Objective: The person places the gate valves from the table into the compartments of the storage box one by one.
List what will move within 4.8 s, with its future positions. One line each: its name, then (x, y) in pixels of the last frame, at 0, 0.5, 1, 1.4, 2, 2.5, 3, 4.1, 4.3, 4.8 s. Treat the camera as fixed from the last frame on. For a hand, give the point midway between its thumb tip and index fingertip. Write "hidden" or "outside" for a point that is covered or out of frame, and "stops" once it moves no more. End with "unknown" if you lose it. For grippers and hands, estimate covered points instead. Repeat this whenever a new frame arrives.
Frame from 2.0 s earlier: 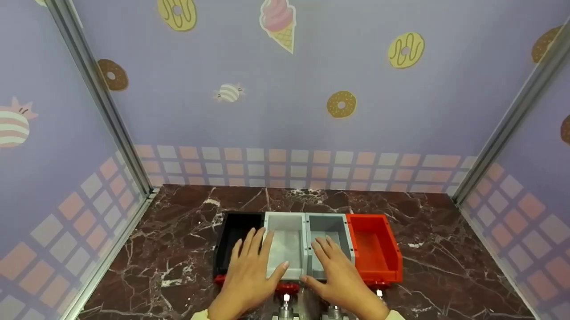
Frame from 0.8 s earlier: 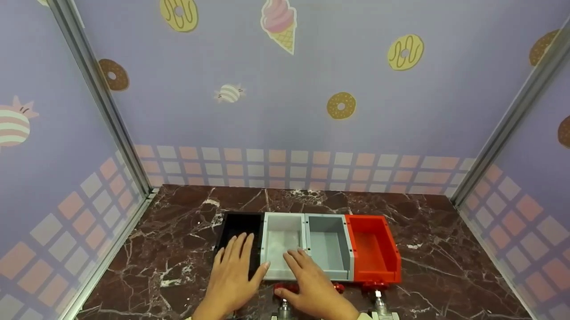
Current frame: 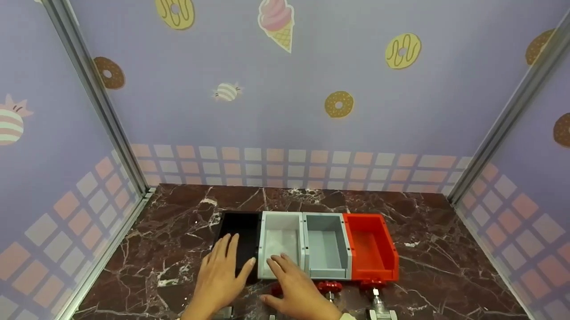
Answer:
left hand: (243, 242) (231, 242) (221, 245) (217, 247) (212, 248) stops
right hand: (260, 273) (249, 277) (245, 281) (240, 286) (235, 290) (231, 291) (227, 290) (215, 296) stops

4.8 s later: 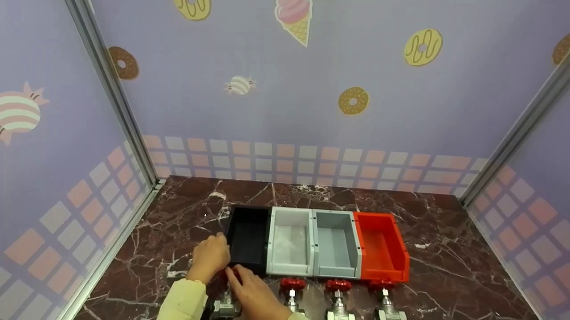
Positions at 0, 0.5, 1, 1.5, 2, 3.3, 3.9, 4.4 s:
metal gate valve with red handwheel: (228, 297) (229, 297) (231, 298) (236, 296) (238, 291) (243, 264) (246, 248) (245, 247)
right hand: (223, 290) (224, 291) (227, 292) (230, 292) (236, 285) (242, 258) (246, 243) (245, 240)

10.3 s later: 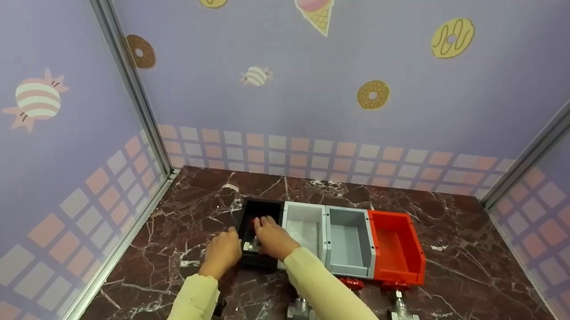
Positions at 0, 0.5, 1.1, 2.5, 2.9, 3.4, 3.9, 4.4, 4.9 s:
left hand: (235, 234) (235, 232) (235, 225) (259, 226) (268, 231) (275, 233) (279, 235) stops
right hand: (254, 231) (252, 231) (251, 233) (282, 240) (289, 245) (294, 254) (299, 268) (294, 285) (297, 292)

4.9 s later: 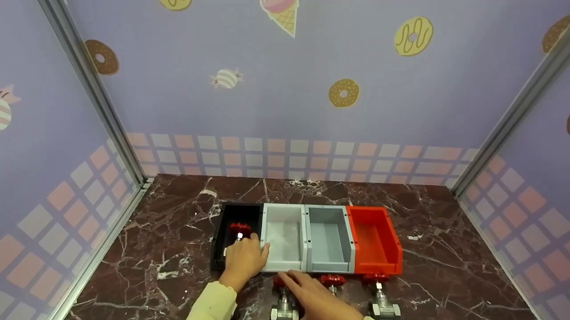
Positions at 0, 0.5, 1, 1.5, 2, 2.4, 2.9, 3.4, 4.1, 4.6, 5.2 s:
metal gate valve with red handwheel: (284, 300) (284, 300) (284, 301) (284, 302) (286, 298) (287, 294) (286, 286) (287, 277) (285, 266) (284, 260) (283, 252)
right hand: (279, 294) (277, 295) (277, 291) (282, 288) (277, 292) (278, 290) (284, 278) (283, 270) (282, 259) (281, 254) (281, 246)

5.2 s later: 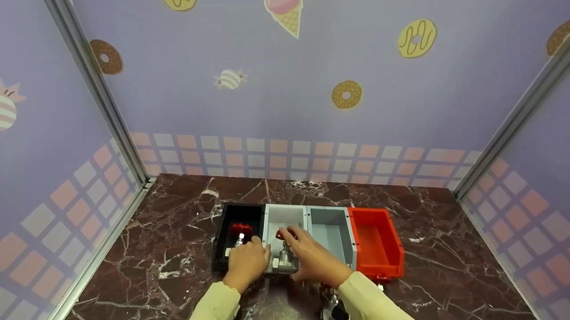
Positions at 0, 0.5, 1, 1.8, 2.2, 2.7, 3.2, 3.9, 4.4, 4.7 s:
metal gate valve with red handwheel: (285, 253) (283, 250) (283, 245) (284, 240) (283, 240) (282, 241) (281, 243) stops
right hand: (283, 247) (282, 244) (280, 241) (281, 234) (281, 234) (280, 235) stops

